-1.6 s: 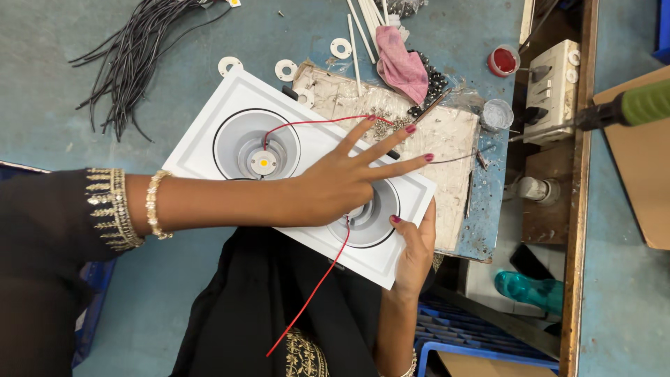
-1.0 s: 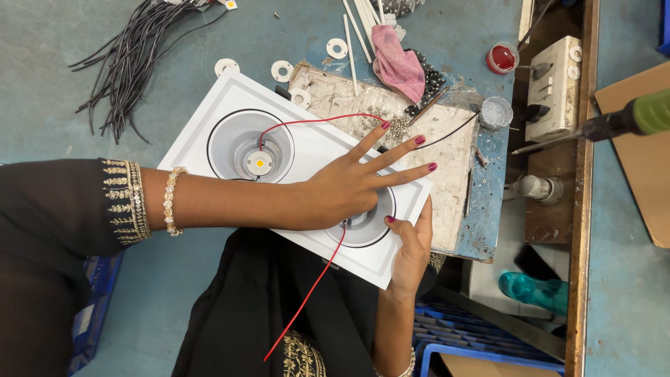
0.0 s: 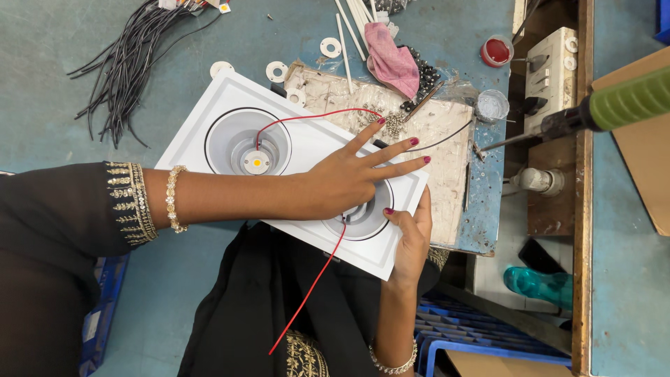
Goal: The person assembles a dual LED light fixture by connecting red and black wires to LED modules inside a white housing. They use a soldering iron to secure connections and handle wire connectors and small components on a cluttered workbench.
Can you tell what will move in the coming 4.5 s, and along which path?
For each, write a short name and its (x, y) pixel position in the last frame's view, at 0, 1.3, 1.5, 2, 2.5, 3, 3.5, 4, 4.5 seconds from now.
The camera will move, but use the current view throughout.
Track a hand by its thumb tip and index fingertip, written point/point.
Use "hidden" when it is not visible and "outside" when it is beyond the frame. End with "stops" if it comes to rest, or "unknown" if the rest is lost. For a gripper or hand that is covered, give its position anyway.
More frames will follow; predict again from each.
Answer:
green electric screwdriver: (633, 102) (633, 102) (633, 102) (633, 102) (633, 102) (633, 102) (633, 102) (626, 88) outside
left hand: (362, 197)/(366, 193) (354, 216)/(375, 200) (354, 219)/(377, 202) (358, 204)/(355, 202) (359, 196)/(357, 195) (358, 194)/(357, 194) (358, 195)/(356, 195) (357, 192)/(356, 193) (352, 194)/(354, 193)
right hand: (392, 215)/(409, 172) (350, 284)/(349, 222) (352, 286)/(345, 220) (429, 246)/(425, 206) (380, 248)/(385, 215) (381, 246)/(380, 223) (558, 214)/(546, 192) outside/(651, 93) outside

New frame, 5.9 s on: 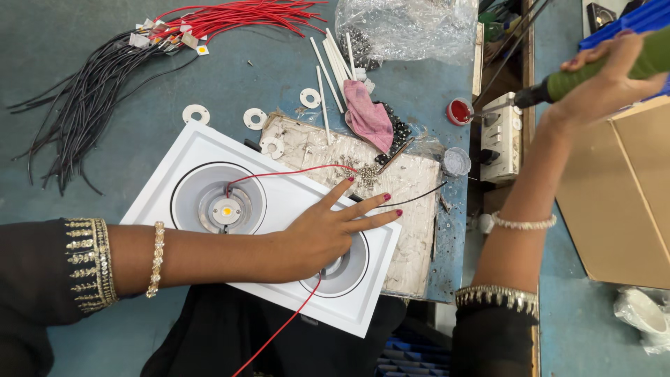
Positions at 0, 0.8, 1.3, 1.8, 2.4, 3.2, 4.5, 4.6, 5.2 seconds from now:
white dual LED light housing: (261, 228) (270, 220) (272, 223) (270, 220) (269, 220) (273, 220) (270, 218) (273, 220) (276, 217)
green electric screwdriver: (612, 65) (599, 306) (484, 295) (427, 274) (417, 263) (419, 286) (430, 265) (438, 272) (509, 312)
left hand: (331, 253)/(331, 253) (339, 247)/(336, 245) (342, 246)/(341, 244) (347, 249)/(343, 246) (347, 249)/(342, 246) (345, 248)/(342, 246) (347, 245)/(347, 244) (348, 244)/(348, 243) (331, 248)/(336, 240)
right hand: (628, 34)/(626, 43) outside/(657, 322) (615, 370)/(504, 275) (540, 339)/(463, 238) (521, 330)/(446, 236) (521, 356)/(433, 245) (529, 341)/(418, 248) (527, 337)/(419, 244) (632, 356)/(477, 248)

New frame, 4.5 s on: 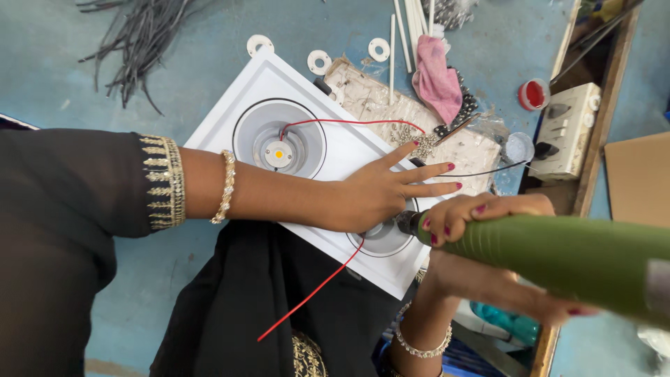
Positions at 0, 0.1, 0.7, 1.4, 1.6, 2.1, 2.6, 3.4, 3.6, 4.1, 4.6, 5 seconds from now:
green electric screwdriver: (534, 249) (538, 250) (620, 266) (540, 240) (535, 235) (523, 251) (533, 238) (516, 240) (513, 231) (556, 252) (574, 252) (561, 240)
left hand: (390, 215)/(388, 214) (390, 214)/(389, 213) (375, 214)/(381, 207) (338, 225)/(370, 185) (338, 222)/(371, 183) (342, 221)/(371, 183) (341, 222)/(372, 184) (343, 216)/(371, 181) (343, 217)/(371, 183) (338, 230)/(373, 193) (340, 228)/(373, 192) unknown
right hand: (585, 341)/(482, 231) (586, 337)/(483, 227) outside/(563, 243) (602, 331)/(486, 223) (601, 329)/(485, 217) (577, 339)/(471, 229) (594, 336)/(477, 221) (563, 329)/(451, 213) (563, 308)/(458, 203) (602, 335)/(485, 223) (648, 340)/(521, 236) (629, 321)/(511, 227)

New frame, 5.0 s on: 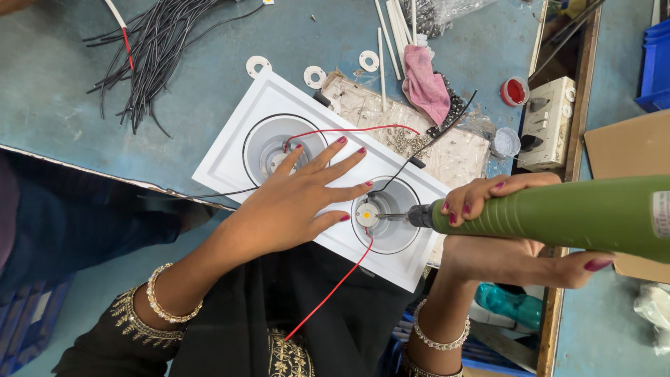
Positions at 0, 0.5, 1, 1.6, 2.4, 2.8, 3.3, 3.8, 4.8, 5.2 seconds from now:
white dual LED light housing: (318, 181) (317, 177) (320, 173) (327, 178) (326, 177) (323, 171) (322, 166) (332, 186) (332, 183) (328, 175)
green electric screwdriver: (544, 214) (530, 213) (514, 215) (531, 223) (531, 210) (518, 211) (515, 216) (553, 219) (551, 211) (523, 215)
right hand: (609, 279)/(500, 208) (614, 274)/(487, 198) (560, 270)/(479, 197) (582, 282)/(494, 207) (604, 276)/(492, 205) (566, 288)/(483, 206) (566, 280)/(484, 206) (605, 286)/(506, 209) (621, 273)/(502, 211) (563, 277)/(486, 211)

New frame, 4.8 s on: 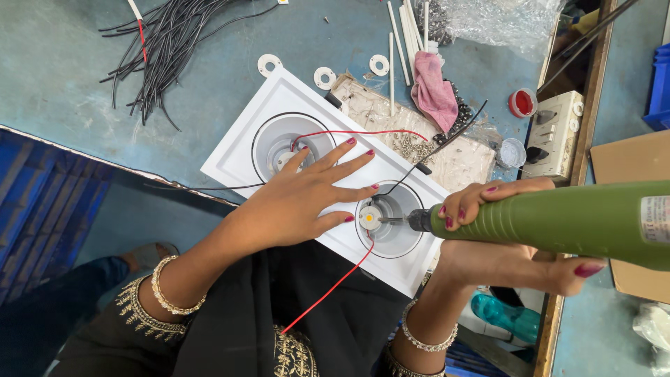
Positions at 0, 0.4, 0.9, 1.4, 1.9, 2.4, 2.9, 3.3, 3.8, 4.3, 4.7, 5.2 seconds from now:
white dual LED light housing: (329, 182) (325, 174) (323, 161) (331, 182) (338, 187) (344, 190) (342, 182) (355, 192) (336, 186) (337, 184) (335, 184) (337, 193)
green electric screwdriver: (544, 220) (516, 223) (514, 250) (531, 242) (586, 250) (591, 260) (595, 255) (591, 247) (555, 231) (530, 239) (541, 242) (625, 288)
left hand: (345, 224)/(374, 192) (343, 218)/(369, 186) (347, 208)/(371, 173) (346, 223)/(373, 193) (379, 249)/(389, 226) (395, 242)/(418, 215) (390, 234)/(393, 219) (351, 186)/(364, 160) (272, 140)/(269, 116) (271, 137)/(267, 129) (269, 153)/(268, 133) (256, 176)/(254, 157)
right hand: (611, 286)/(496, 219) (552, 286)/(481, 218) (521, 245)/(475, 236) (583, 313)/(488, 228) (653, 337)/(542, 243) (659, 351)/(548, 247) (658, 329)/(543, 240) (649, 312)/(527, 227) (617, 296)/(500, 222) (486, 204)/(501, 206) (499, 209)/(512, 213) outside/(637, 263)

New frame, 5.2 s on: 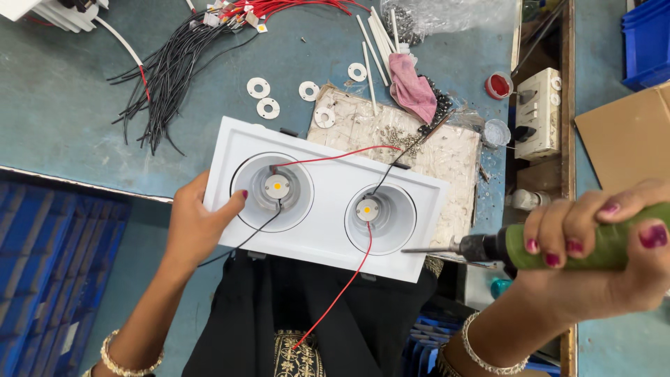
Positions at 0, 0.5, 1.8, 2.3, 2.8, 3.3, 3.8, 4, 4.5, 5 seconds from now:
green electric screwdriver: (602, 241) (637, 290) (642, 210) (572, 191) (516, 194) (508, 201) (510, 193) stops
left hand: (244, 195)/(240, 179) (242, 200)/(239, 186) (246, 175)/(220, 133) (360, 226)/(337, 221) (365, 229)/(352, 220) (365, 230)/(355, 221) (364, 230)/(358, 217) (365, 231)/(371, 214) (366, 224)/(358, 217) (361, 222)/(347, 216)
right hand: (650, 229)/(609, 215) outside/(660, 269) outside (661, 223)/(566, 179) (607, 241)/(474, 187) (575, 262)/(463, 194) (591, 243)/(468, 184) (585, 256)/(467, 193) (591, 250)/(473, 186) (602, 245)/(466, 177)

